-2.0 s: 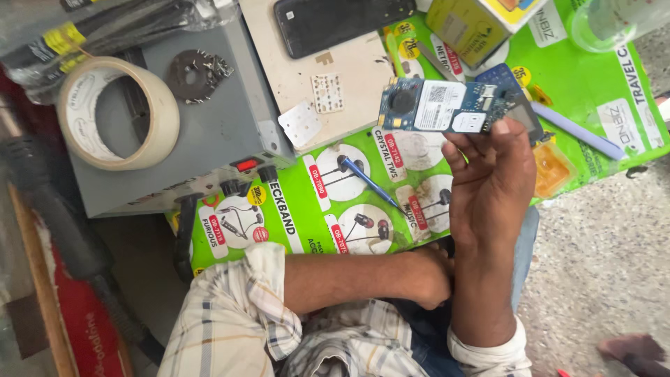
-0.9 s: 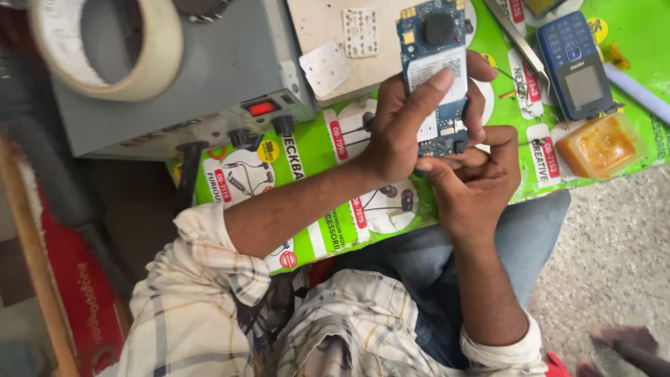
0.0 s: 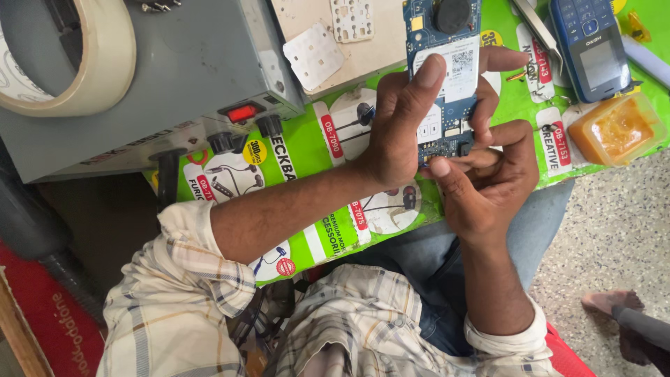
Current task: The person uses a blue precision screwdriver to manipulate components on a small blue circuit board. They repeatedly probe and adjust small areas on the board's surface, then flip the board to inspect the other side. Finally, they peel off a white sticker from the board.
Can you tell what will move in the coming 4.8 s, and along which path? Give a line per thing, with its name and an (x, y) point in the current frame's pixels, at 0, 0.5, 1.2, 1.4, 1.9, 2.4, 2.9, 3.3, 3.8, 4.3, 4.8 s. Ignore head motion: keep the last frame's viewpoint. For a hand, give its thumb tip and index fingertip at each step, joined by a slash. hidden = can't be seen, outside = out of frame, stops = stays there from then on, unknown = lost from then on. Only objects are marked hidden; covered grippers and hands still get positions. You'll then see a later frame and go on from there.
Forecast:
blue phone circuit board: (444, 75) (449, 86) (431, 67) (443, 72) (460, 76) (455, 75) (451, 73) (452, 74) (453, 76) (460, 78) (464, 80)
blue precision screwdriver: hidden hidden (504, 105) (582, 129) (562, 150) (553, 151) (548, 148) (549, 142) stops
left hand: (429, 68)/(498, 82) (442, 88)/(505, 93) (410, 56)/(492, 65) (416, 48)/(494, 81) (426, 31)/(504, 88) (421, 36)/(501, 89) (413, 44)/(496, 85) (417, 35)/(498, 85) (414, 43)/(497, 89) (422, 47)/(502, 91) (424, 49)/(504, 93)
right hand: (443, 162)/(483, 150) (456, 172)/(483, 154) (499, 137)/(509, 143) (572, 143)/(572, 133) (551, 149)/(628, 148) (533, 149)/(612, 151) (527, 149)/(601, 141) (535, 147)/(600, 130) (542, 140)/(578, 132) (537, 144)/(605, 127) (537, 140)/(595, 126)

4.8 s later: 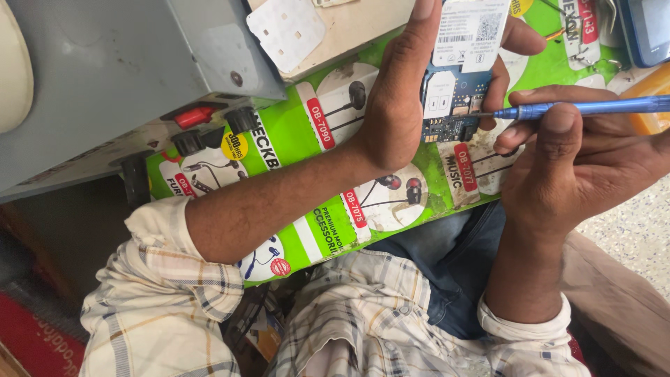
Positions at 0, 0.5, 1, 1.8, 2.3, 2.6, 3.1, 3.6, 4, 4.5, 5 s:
blue phone circuit board: (468, 42) (469, 43) (470, 43) (470, 45) (468, 46) (467, 45) (467, 46) (475, 53) stops
blue precision screwdriver: (581, 109) (593, 105) (577, 113) (577, 110) (575, 116) (576, 114) (578, 114) (574, 117) (570, 119) (572, 116) (574, 114)
left hand: (413, 6)/(521, 54) (418, 2)/(523, 54) (420, 8)/(521, 56) (419, 12)/(519, 57) (419, 16)/(517, 57) (420, 11)/(517, 59) (421, 8)/(516, 56) (423, 16)/(522, 64) (423, 18)/(523, 64) (424, 16)/(521, 63) (424, 12)/(522, 63)
right hand: (563, 111)/(638, 86) (584, 105)/(553, 106) (562, 112)/(599, 93) (563, 108)/(549, 111) (562, 113)/(548, 113) (561, 107)/(554, 112) (566, 114)/(543, 115) (563, 116)/(573, 106) (560, 117)/(599, 101) (560, 117)/(560, 109) (566, 117)/(588, 99)

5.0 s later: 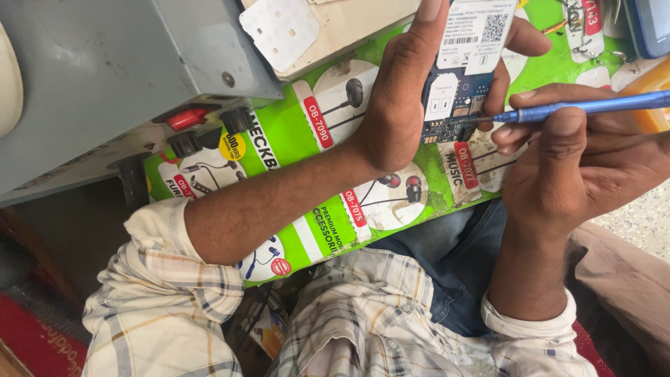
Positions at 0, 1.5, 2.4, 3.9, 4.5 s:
blue phone circuit board: (472, 44) (472, 42) (471, 41) (458, 36) (460, 30)
blue precision screwdriver: (578, 108) (584, 108) (577, 103) (568, 127) (593, 137)
left hand: (418, 4)/(523, 55) (418, 5)/(524, 56) outside/(524, 53) outside/(507, 51) outside/(508, 50)
right hand: (569, 111)/(593, 91) (576, 112)/(621, 95) (557, 115)/(656, 94) (532, 125)/outside (556, 125)/(635, 126)

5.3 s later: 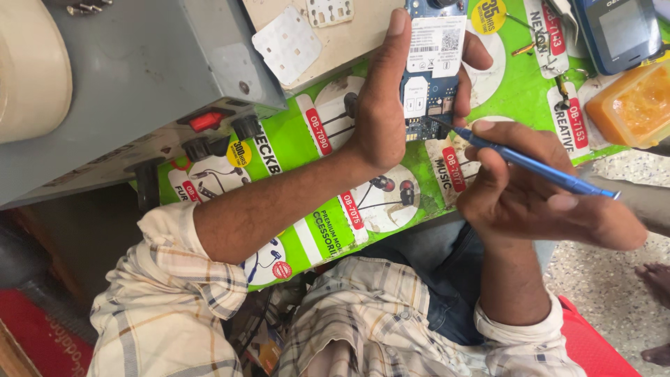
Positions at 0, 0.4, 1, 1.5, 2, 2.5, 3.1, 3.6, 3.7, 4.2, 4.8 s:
blue phone circuit board: (435, 53) (437, 53) (437, 54) (436, 57) (436, 55) (439, 54) (439, 55) (436, 53) (438, 57) (447, 61) (437, 71)
blue precision screwdriver: (523, 160) (552, 151) (542, 151) (529, 166) (532, 163) (548, 153) (540, 152) (541, 148) (552, 146) (592, 129) (528, 130)
left hand: (386, 18)/(473, 73) (388, 16)/(475, 69) (387, 17)/(477, 71) (389, 20)/(476, 72) (390, 14)/(473, 70) (392, 7)/(479, 73) (392, 13)/(480, 72) (390, 18)/(475, 71) (392, 18)/(479, 72) (401, 26)/(487, 73) (395, 60)/(474, 83)
right hand: (489, 151)/(561, 153) (517, 137)/(566, 132) (554, 169)/(493, 135) (486, 150)/(556, 156) (495, 147)/(559, 172) (512, 139)/(574, 152) (512, 141)/(571, 170) (512, 133)/(577, 164) (522, 134)/(601, 158) (584, 130)/(651, 118) (442, 136)/(459, 113)

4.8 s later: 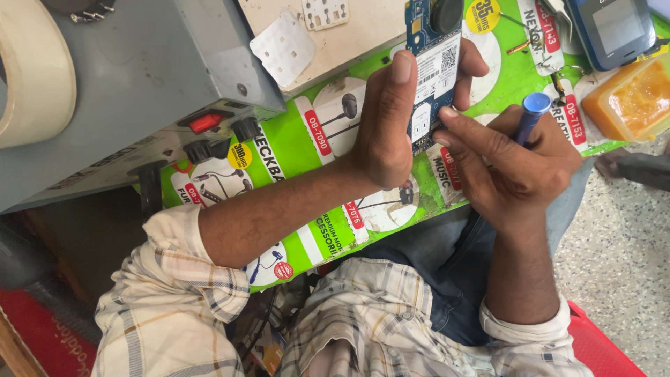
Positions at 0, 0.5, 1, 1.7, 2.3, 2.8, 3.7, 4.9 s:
blue phone circuit board: (434, 71) (439, 74) (432, 64) (458, 69) (530, 101) (463, 73) (432, 64) (439, 67)
blue precision screwdriver: (526, 128) (531, 137) (563, 115) (557, 117) (567, 120) (568, 121) (582, 120) (598, 139)
left hand: (392, 61)/(471, 82) (398, 67)/(473, 86) (381, 37)/(471, 77) (435, 67)/(507, 75) (466, 149)/(517, 103) (429, 52)/(515, 83) (447, 31)/(465, 91) (396, 27)/(489, 96)
right hand: (441, 136)/(457, 112) (450, 127)/(457, 126) (489, 115)/(495, 123) (470, 120)/(497, 104) (475, 128)/(501, 135) (461, 128)/(501, 120) (563, 115)/(567, 90) (625, 134)/(608, 116)

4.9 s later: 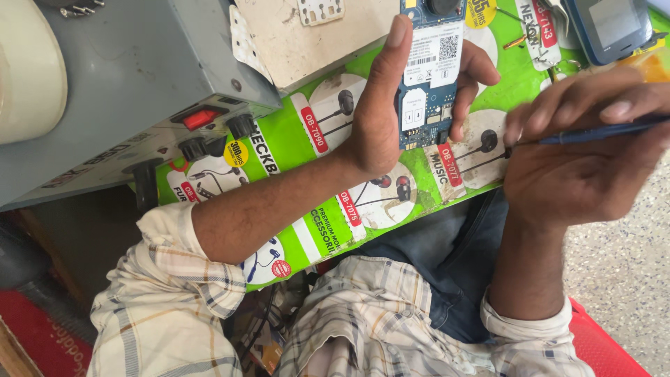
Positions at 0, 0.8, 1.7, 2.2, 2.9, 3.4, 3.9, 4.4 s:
blue phone circuit board: (431, 63) (438, 67) (436, 67) (443, 72) (435, 63) (433, 60) (432, 59) (433, 64)
blue precision screwdriver: (597, 133) (575, 138) (557, 145) (561, 143) (597, 116) (577, 127) (577, 127) (557, 144)
left hand: (386, 24)/(483, 91) (384, 35)/(494, 83) (383, 28)/(493, 85) (392, 42)/(495, 92) (387, 12)/(473, 84) (384, 12)/(478, 70) (382, 13)/(475, 56) (387, 27)/(468, 58)
right hand: (624, 127)/(606, 109) (572, 154)/(550, 132) (538, 167)/(526, 132) (538, 168)/(526, 133) (647, 138)/(588, 119) (605, 146)/(564, 123) (587, 147)/(556, 121) (548, 159)/(534, 128)

